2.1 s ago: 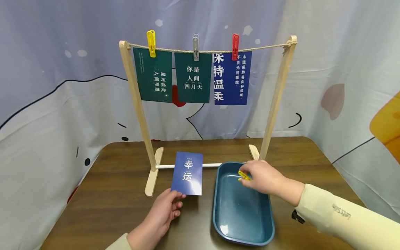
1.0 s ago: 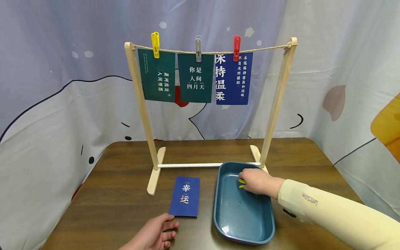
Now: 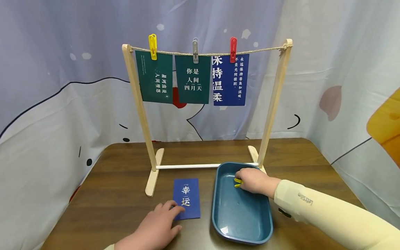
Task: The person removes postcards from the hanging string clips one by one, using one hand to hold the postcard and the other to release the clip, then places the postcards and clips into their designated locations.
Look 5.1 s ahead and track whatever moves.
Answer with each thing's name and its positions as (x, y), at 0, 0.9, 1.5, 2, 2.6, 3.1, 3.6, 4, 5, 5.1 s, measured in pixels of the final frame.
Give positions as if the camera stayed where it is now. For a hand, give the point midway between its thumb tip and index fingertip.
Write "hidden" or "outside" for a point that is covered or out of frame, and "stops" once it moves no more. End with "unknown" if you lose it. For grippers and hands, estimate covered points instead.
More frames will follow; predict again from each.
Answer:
blue postcard with two large characters (幸运): (186, 199) (185, 196) (180, 208) stops
teal plastic tray: (242, 203) (242, 203) (242, 203) (250, 204) stops
left hand: (183, 216) (188, 213) (187, 214) (188, 213) (189, 214) (190, 192) (206, 136) (217, 114) (221, 104) (221, 105)
right hand: (236, 181) (245, 177) (262, 191) (266, 189) (266, 187) (269, 151) (259, 92) (241, 48) (228, 43) (228, 43)

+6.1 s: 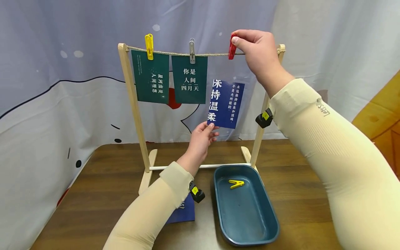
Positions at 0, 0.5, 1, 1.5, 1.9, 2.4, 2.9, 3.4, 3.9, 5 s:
blue postcard with white text columns (保持温柔): (226, 104) (227, 121) (213, 140) (192, 166) (181, 186) (180, 196) stops
red clothespin: (233, 47) (238, 41) (243, 74) (242, 132) (237, 161) (239, 174) (240, 184) (239, 192) (238, 197) (237, 196)
left hand: (212, 123) (209, 139) (196, 155) (181, 182) (171, 199) (167, 211) (169, 215) (180, 208) (182, 208) (176, 209)
right hand: (229, 40) (237, 34) (240, 70) (236, 130) (233, 161) (232, 176) (234, 188) (234, 193) stops

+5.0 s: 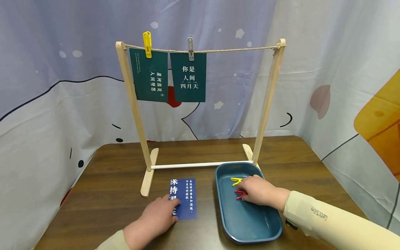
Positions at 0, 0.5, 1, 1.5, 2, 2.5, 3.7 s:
left hand: (177, 209) (175, 209) (176, 207) (188, 166) (186, 120) (186, 105) unknown
right hand: (238, 194) (237, 194) (234, 181) (226, 137) (209, 85) (199, 46) unknown

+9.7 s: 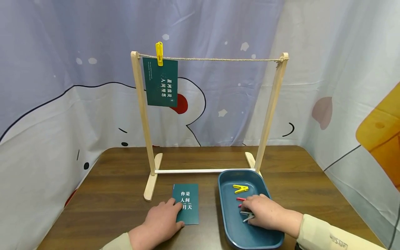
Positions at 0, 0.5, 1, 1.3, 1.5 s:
left hand: (182, 214) (180, 205) (176, 161) (172, 135) unknown
right hand: (242, 215) (241, 209) (225, 166) (206, 121) unknown

